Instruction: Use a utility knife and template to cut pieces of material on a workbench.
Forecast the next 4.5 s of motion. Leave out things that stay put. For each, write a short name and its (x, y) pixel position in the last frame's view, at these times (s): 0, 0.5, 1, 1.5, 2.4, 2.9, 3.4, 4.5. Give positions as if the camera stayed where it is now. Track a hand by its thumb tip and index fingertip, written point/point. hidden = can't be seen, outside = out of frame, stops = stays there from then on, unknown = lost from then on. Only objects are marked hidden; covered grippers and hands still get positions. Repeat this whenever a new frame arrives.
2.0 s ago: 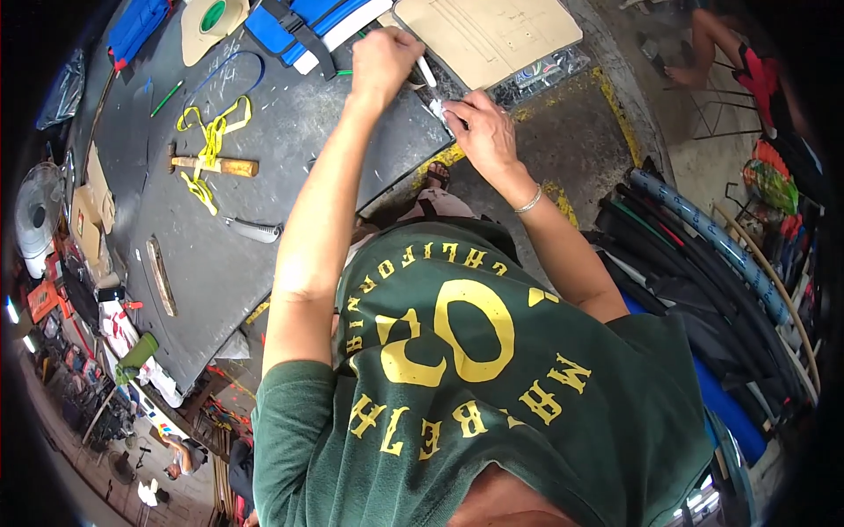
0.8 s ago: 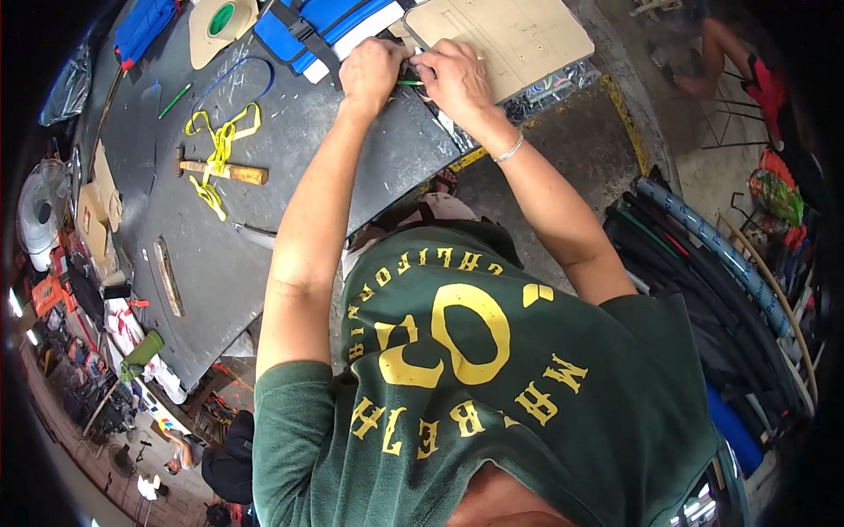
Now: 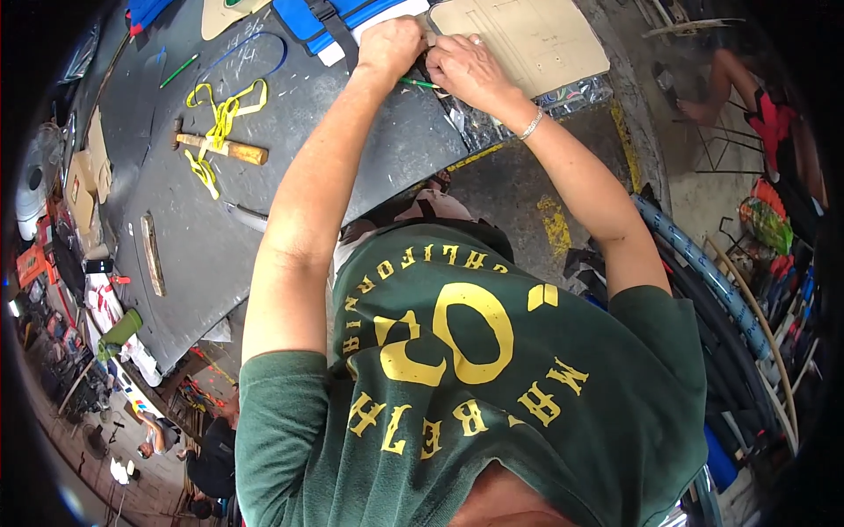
green pencil: (417, 83) (417, 83) (417, 83) (417, 83) (473, 48) (264, 175) (143, 241) hidden
left hand: (423, 37)/(415, 35) (439, 77)/(434, 73) (409, 83)/(414, 73) (360, 187)/(365, 180) outside (216, 207)/(219, 187) (116, 266)/(112, 266) (97, 261)/(94, 259)
right hand: (435, 68)/(437, 65) (469, 117)/(472, 108) (476, 120)/(477, 109) (448, 98)/(452, 88) (460, 71)/(466, 62) (241, 218)/(240, 209) (229, 245)/(224, 229) (231, 282)/(234, 252)

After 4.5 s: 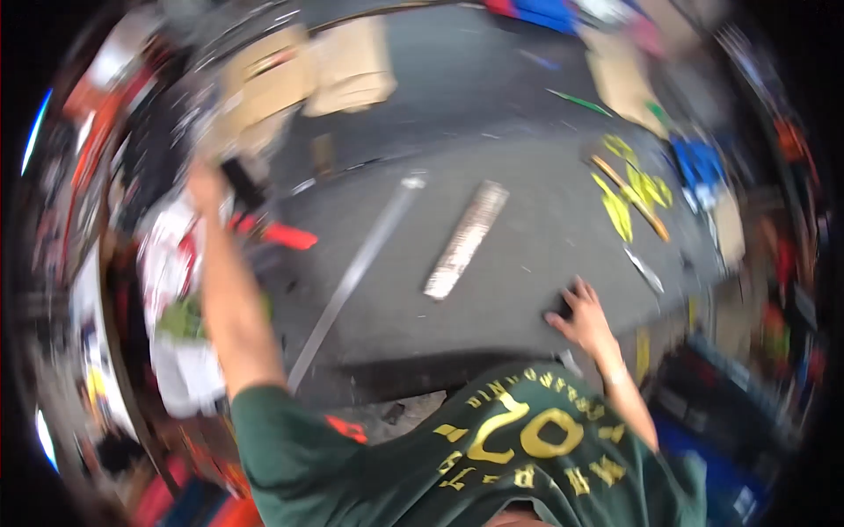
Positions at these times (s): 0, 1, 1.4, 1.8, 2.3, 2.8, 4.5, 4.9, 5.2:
bunch of gray foam sheets: (693, 99) (693, 99) (693, 99) (693, 99) (693, 99) (693, 99) (688, 89) (708, 111) (697, 162)
left hand: (216, 159)/(210, 154) (468, 286)/(460, 282) (540, 336)/(500, 308) (532, 344)/(486, 313) (530, 349)/(485, 316) (530, 349)/(488, 316) (534, 352)/(489, 320) (537, 349)/(492, 318) (627, 285)/(590, 254)
right hand: (556, 321)/(571, 292) (596, 302)/(598, 306) (670, 210)/(661, 210) (707, 133)/(698, 125) (703, 120)/(694, 116) (702, 116)/(695, 113) (695, 103)/(693, 104) (714, 133)/(717, 132) (705, 195)/(708, 188)

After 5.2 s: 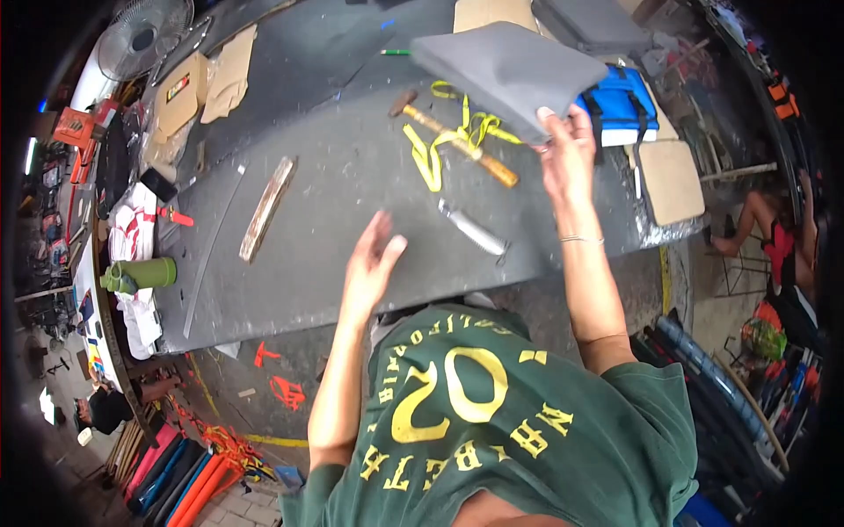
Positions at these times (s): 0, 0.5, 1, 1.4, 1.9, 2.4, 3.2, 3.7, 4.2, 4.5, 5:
bunch of gray foam sheets: (512, 71) (342, 239) (355, 260) (354, 258) (353, 255) (363, 227) (367, 229) (327, 238) (364, 232) (368, 246) (375, 247)
left hand: (402, 243)/(374, 212) (324, 277)/(316, 246) (310, 272)/(287, 259) (319, 268)/(296, 264) (321, 265)/(299, 249) (328, 249)/(318, 240) (331, 256)/(323, 249) (321, 257)/(313, 255) (327, 262)/(318, 253) (338, 253)/(313, 242) (331, 248)/(329, 254)
right hand: (546, 114)/(562, 105) (424, 238)/(442, 221) (419, 246)/(434, 232) (411, 248)/(429, 234) (397, 234)/(415, 205) (416, 237)/(431, 215) (419, 239)/(433, 225) (401, 249)/(421, 227) (414, 244)/(435, 231) (411, 228)/(432, 212) (435, 220)/(450, 209)

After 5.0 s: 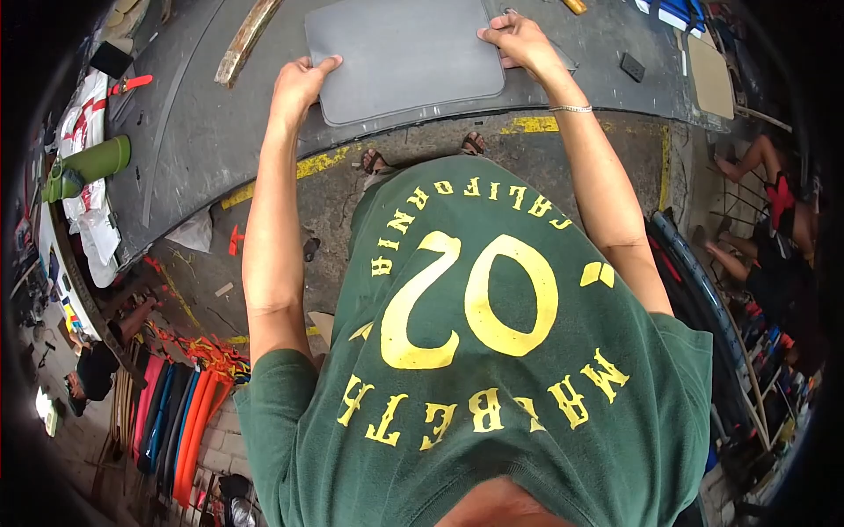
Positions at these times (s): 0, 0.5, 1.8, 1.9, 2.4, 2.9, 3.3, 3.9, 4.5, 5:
left hand: (343, 58)/(335, 71) (341, 63)/(327, 74) (326, 74)/(316, 74) (326, 73)/(318, 75) (313, 77)/(310, 79) (307, 79)/(304, 83) (309, 79)/(304, 84) (330, 76)/(327, 77) (349, 64)/(340, 60) (411, 118)/(411, 107)
right hand: (483, 33)/(495, 29) (483, 39)/(496, 34) (496, 49)/(505, 44) (495, 49)/(503, 47) (484, 52)/(491, 49) (485, 53)/(485, 50) (477, 52)/(483, 47) (498, 50)/(503, 49) (486, 4)/outside outside

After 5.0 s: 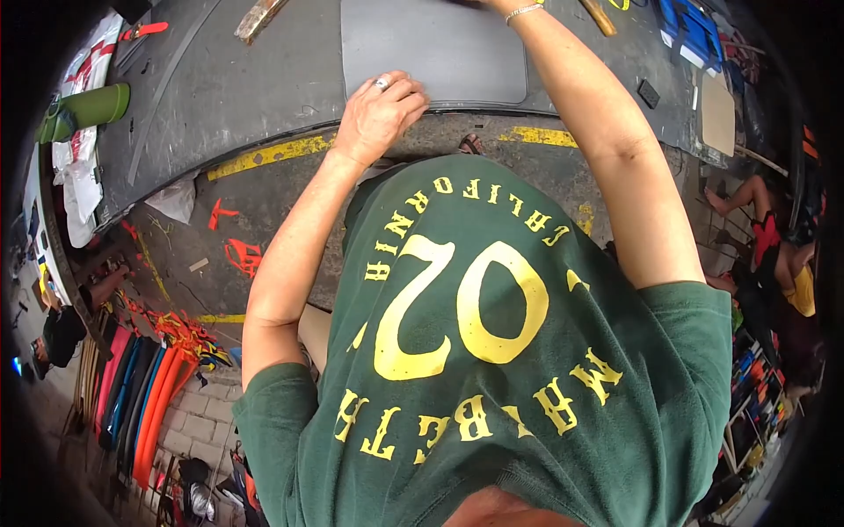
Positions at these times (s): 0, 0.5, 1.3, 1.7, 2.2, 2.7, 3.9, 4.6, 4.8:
bunch of gray foam sheets: (434, 47) (435, 46) (437, 112) stops
tan cardboard template with markings: (717, 112) (717, 112) (717, 112) (717, 112) (717, 112) (736, 131) (436, 38) (429, 48) (429, 49)
left hand: (426, 110)/(428, 99) (429, 114)/(425, 107) (461, 39)/(450, 34) (516, 54)/(507, 48) (493, 64)/(483, 63) (513, 70)/(500, 69) (364, 13)/(335, 1) (378, 45)/(351, 15) (379, 47)/(353, 15)
right hand: outside outside (575, 85)/(604, 74) (559, 82)/(593, 69) (692, 136)/(708, 137) (723, 148)/(725, 147) (529, 67)/(529, 63) (519, 85)/(528, 69) (520, 84)/(529, 68)

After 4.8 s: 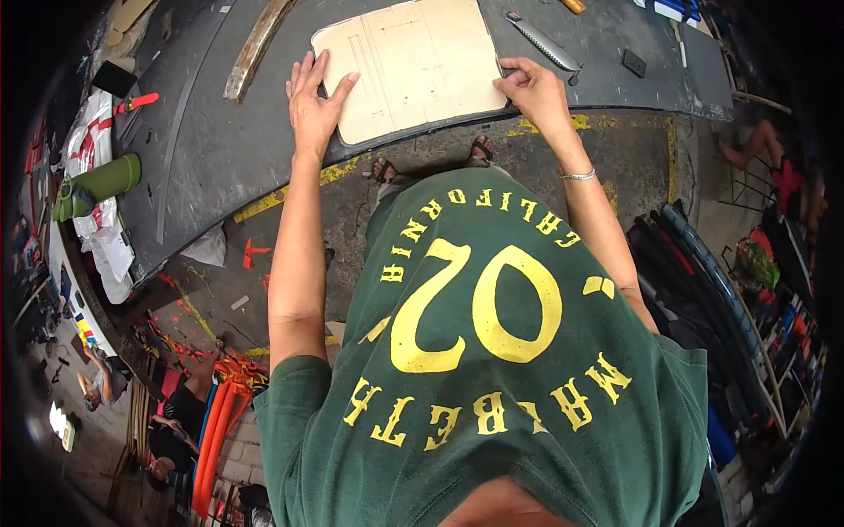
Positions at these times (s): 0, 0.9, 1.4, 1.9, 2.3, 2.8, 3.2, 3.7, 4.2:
left hand: (362, 78)/(330, 53) (358, 81)/(329, 58) (364, 82)/(333, 59) (358, 80)/(329, 55) (354, 79)/(331, 57) (338, 82)/(321, 84) (337, 78)/(343, 60) (364, 73)/(349, 48) (408, 78)/(371, 45)
right hand: (503, 82)/(508, 64) (503, 86)/(507, 70) (506, 86)/(510, 71) (500, 78)/(506, 63) (495, 54)/(505, 44) (491, 53)/(503, 45) (490, 56)/(495, 33) (488, 53)/(500, 47) (491, 53)/(503, 35)

